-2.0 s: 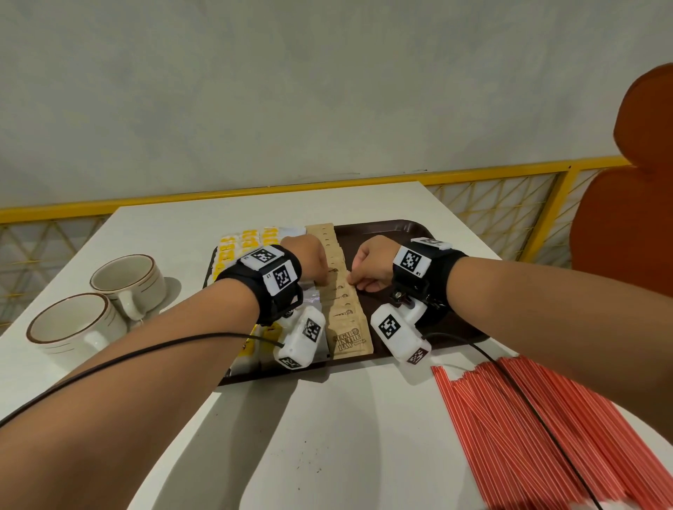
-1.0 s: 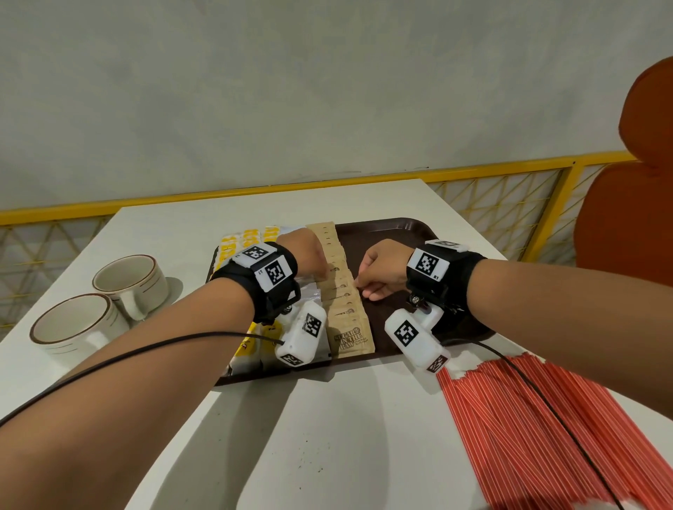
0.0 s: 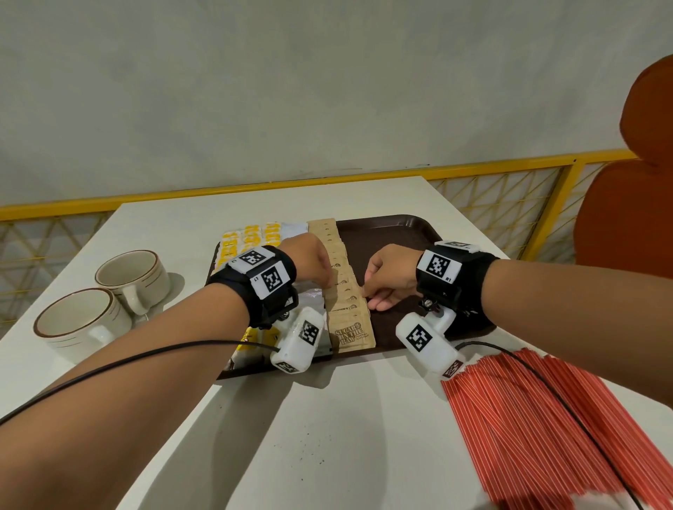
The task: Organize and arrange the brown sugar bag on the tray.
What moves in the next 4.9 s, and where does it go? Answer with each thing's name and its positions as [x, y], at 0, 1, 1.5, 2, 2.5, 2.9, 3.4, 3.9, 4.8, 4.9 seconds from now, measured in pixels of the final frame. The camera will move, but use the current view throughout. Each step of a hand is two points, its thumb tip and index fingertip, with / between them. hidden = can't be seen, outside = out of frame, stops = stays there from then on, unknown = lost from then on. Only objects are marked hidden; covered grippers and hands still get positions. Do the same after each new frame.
left hand: [331, 283]/[330, 282] [342, 302]/[335, 295] [335, 298]/[331, 297] [287, 248]/[292, 246] [230, 266]/[228, 270] [235, 265]/[233, 268] [242, 260]/[240, 260] [300, 243]/[297, 265] [284, 258]/[281, 262] [287, 259]/[283, 263]
right hand: [364, 295]/[366, 288] [364, 317]/[369, 304] [365, 322]/[371, 309] [373, 298]/[366, 283] [364, 328]/[340, 318] [356, 332]/[357, 329] [358, 306]/[361, 305] [339, 262]/[338, 261] [339, 273]/[337, 269] [336, 273]/[335, 269]

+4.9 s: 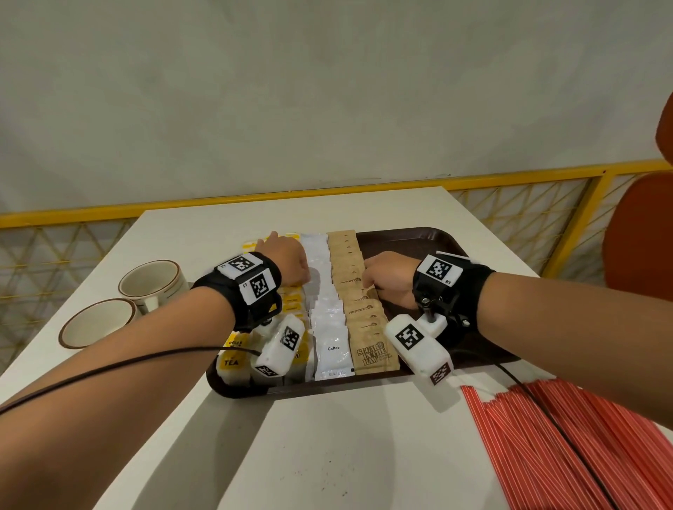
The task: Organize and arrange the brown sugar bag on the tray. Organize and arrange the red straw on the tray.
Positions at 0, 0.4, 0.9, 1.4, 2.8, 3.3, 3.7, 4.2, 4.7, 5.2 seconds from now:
large bunch of red straws: [608, 452] [608, 452] [608, 452] [608, 452] [608, 452] hidden hidden hidden hidden [364, 385]
left hand: [308, 272]/[303, 276] [313, 266]/[310, 266] [308, 277]/[307, 278] [320, 279]/[320, 274] [249, 288]/[244, 257] unknown
right hand: [358, 288]/[355, 283] [359, 285]/[358, 280] [343, 306]/[341, 302] [370, 306]/[362, 296] [429, 293]/[438, 256] unknown

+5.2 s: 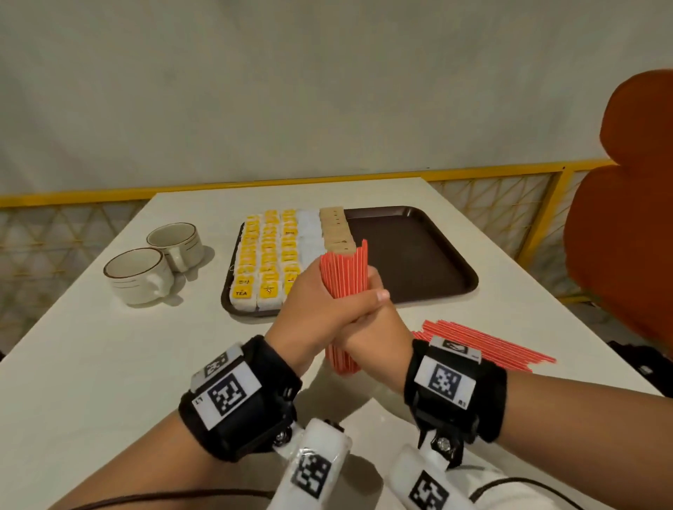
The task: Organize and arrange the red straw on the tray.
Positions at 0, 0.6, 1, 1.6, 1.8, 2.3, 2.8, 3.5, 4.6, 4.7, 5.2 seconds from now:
large bunch of red straws: [345, 307] [347, 333] [337, 322] [320, 324] [322, 322] [321, 327] [319, 314] [326, 305] [319, 327] [323, 306] [399, 213]
left hand: [387, 291]/[367, 257] [378, 322]/[353, 271] [369, 309]/[355, 279] [348, 301]/[330, 274] [350, 302]/[333, 272] [360, 296]/[341, 274] [349, 284]/[324, 262] [354, 286]/[334, 261] [361, 302]/[337, 279] [359, 278]/[342, 266] [422, 171]/[417, 196]
right hand: [317, 309]/[325, 283] [330, 364]/[318, 332] [317, 377]/[318, 325] [370, 313]/[351, 327] [323, 267]/[300, 225] [319, 299]/[306, 248] [323, 370]/[311, 367] [316, 349]/[306, 335] [298, 323]/[300, 241] [321, 282]/[334, 223] [376, 221]/[377, 223]

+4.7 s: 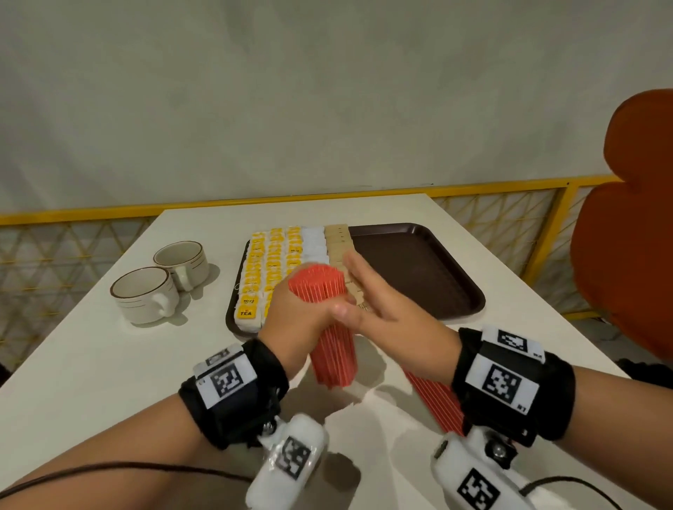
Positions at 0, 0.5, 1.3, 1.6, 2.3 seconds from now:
large bunch of red straws: [328, 327] [407, 224] [415, 238] [416, 242] [404, 246]
left hand: [365, 303]/[348, 290] [427, 192]/[422, 216] [416, 235]/[410, 243] [403, 235]/[399, 240] [383, 238]/[380, 242]
right hand: [326, 308]/[339, 246] [381, 242]/[382, 243] [407, 242]/[414, 249] [412, 239]/[427, 237] [436, 266]/[420, 270]

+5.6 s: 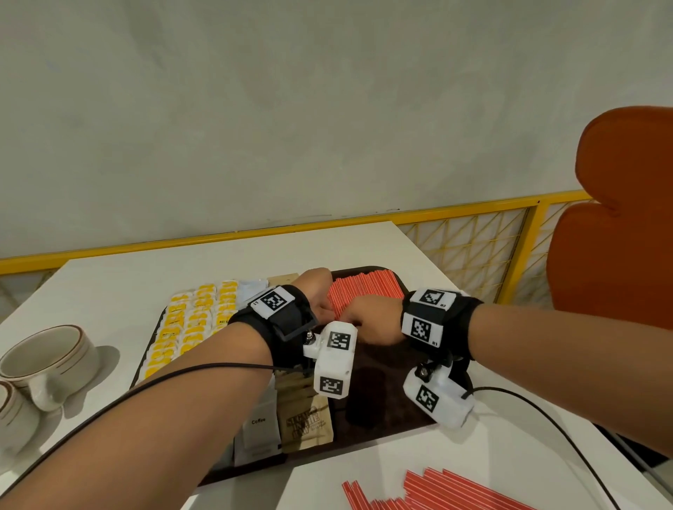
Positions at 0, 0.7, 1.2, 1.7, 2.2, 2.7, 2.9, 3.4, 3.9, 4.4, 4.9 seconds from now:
left hand: [330, 283]/[334, 293] [328, 288]/[327, 292] [336, 286]/[329, 296] [335, 292]/[343, 304] unknown
right hand: [353, 330]/[342, 340] [378, 320]/[359, 334] [382, 324]/[365, 329] [407, 322]/[391, 327] [407, 325]/[404, 325] [403, 321]/[397, 325] [408, 316]/[391, 325] [394, 317]/[378, 330] [388, 307]/[372, 317] [372, 316]/[354, 325] [381, 321]/[373, 336]

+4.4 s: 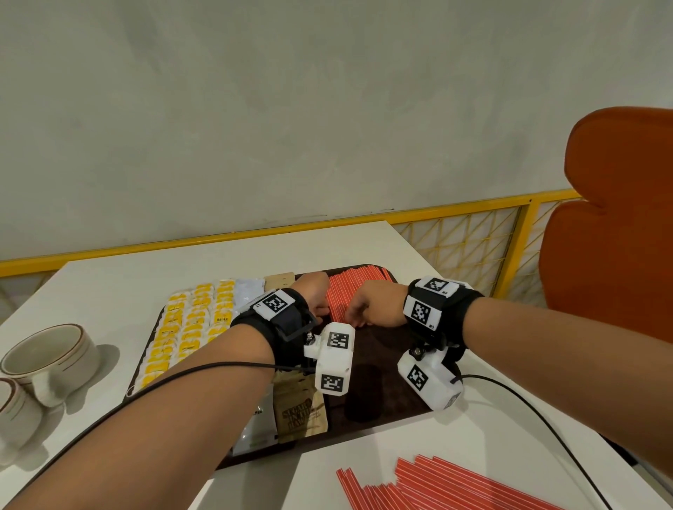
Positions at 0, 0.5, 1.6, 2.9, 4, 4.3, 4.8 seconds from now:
right hand: [366, 312]/[348, 321] [374, 317]/[367, 331] [414, 272]/[402, 273] [399, 288]/[390, 267] [401, 320]/[390, 270] [398, 300]/[391, 277] [436, 347]/[427, 356]

